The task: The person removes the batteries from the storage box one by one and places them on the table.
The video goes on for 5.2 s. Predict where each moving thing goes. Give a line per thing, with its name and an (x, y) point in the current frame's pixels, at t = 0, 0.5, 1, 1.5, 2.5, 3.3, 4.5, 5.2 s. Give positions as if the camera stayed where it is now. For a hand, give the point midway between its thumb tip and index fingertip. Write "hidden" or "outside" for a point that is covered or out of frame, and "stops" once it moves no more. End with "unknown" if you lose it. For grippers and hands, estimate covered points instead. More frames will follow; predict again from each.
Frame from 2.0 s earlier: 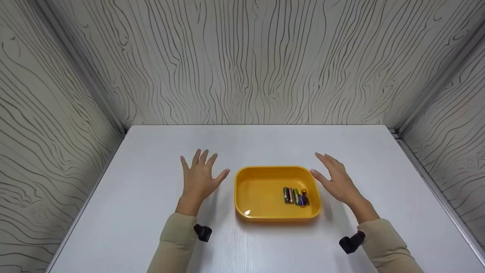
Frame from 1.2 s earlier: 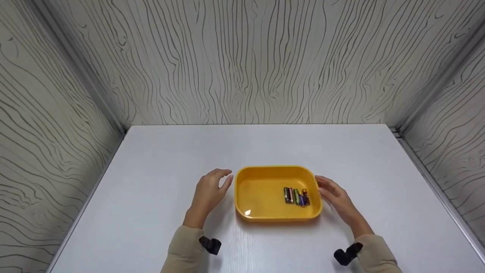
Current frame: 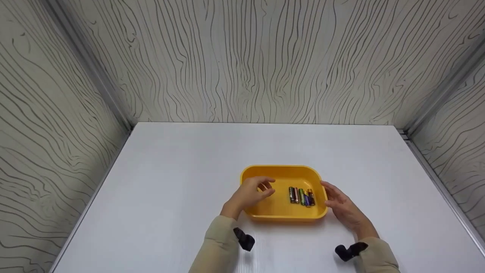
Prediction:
dark green battery: (292, 195) (292, 195) (292, 195) (292, 194) (288, 185) (270, 181) (240, 182) (234, 187)
left hand: (281, 193) (293, 199) (298, 201) (298, 202) (295, 194) (278, 190) (248, 191) (242, 195)

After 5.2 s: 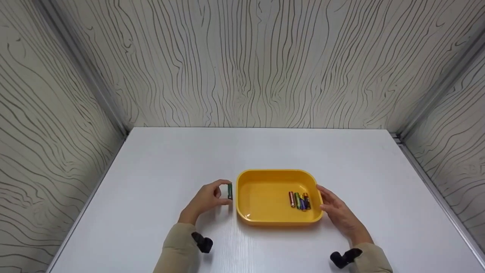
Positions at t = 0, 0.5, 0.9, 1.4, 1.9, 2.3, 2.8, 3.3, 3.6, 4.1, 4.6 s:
left hand: (238, 199) (237, 203) (235, 205) (235, 206) (234, 206) (234, 205) (235, 205) (236, 199) (240, 195) (251, 194) (262, 194)

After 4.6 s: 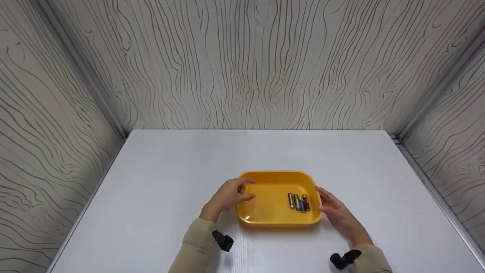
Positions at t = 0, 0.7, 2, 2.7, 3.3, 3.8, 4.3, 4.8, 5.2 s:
red and silver battery: (291, 201) (291, 201) (291, 201) (290, 200) (290, 200) (291, 197) (293, 194) (292, 191) (288, 192)
left hand: (261, 196) (275, 200) (296, 207) (297, 207) (298, 210) (300, 207) (301, 203) (299, 200) (296, 200)

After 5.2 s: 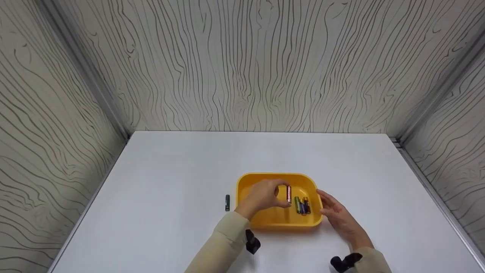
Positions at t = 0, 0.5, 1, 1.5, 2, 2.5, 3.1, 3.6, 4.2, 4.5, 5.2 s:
red and silver battery: (289, 194) (276, 192) (262, 190) (253, 193) (243, 194) (235, 195) (229, 198) (225, 201) stops
left hand: (297, 203) (283, 200) (270, 199) (261, 201) (251, 202) (243, 202) (236, 205) (232, 209) stops

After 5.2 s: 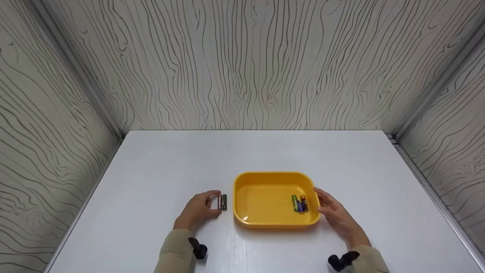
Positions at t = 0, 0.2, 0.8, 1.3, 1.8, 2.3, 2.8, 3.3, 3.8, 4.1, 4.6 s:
left hand: (227, 208) (227, 208) (228, 204) (234, 196) (245, 196) (260, 198) (273, 202) (286, 206) (296, 208) (298, 210) (299, 212)

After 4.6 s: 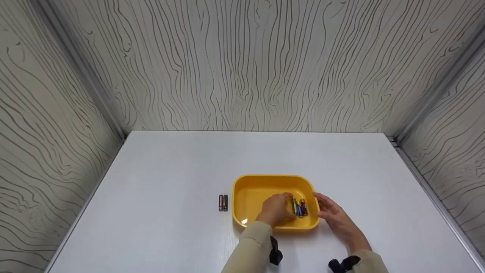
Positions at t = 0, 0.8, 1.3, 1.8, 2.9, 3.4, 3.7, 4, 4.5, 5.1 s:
bright green battery: (294, 206) (293, 207) (294, 204) (295, 201) (282, 193) (274, 190) (272, 192) (268, 191) (259, 189) (246, 193)
left hand: (300, 214) (301, 214) (302, 213) (302, 209) (289, 201) (281, 199) (278, 200) (276, 200) (267, 198) (253, 201)

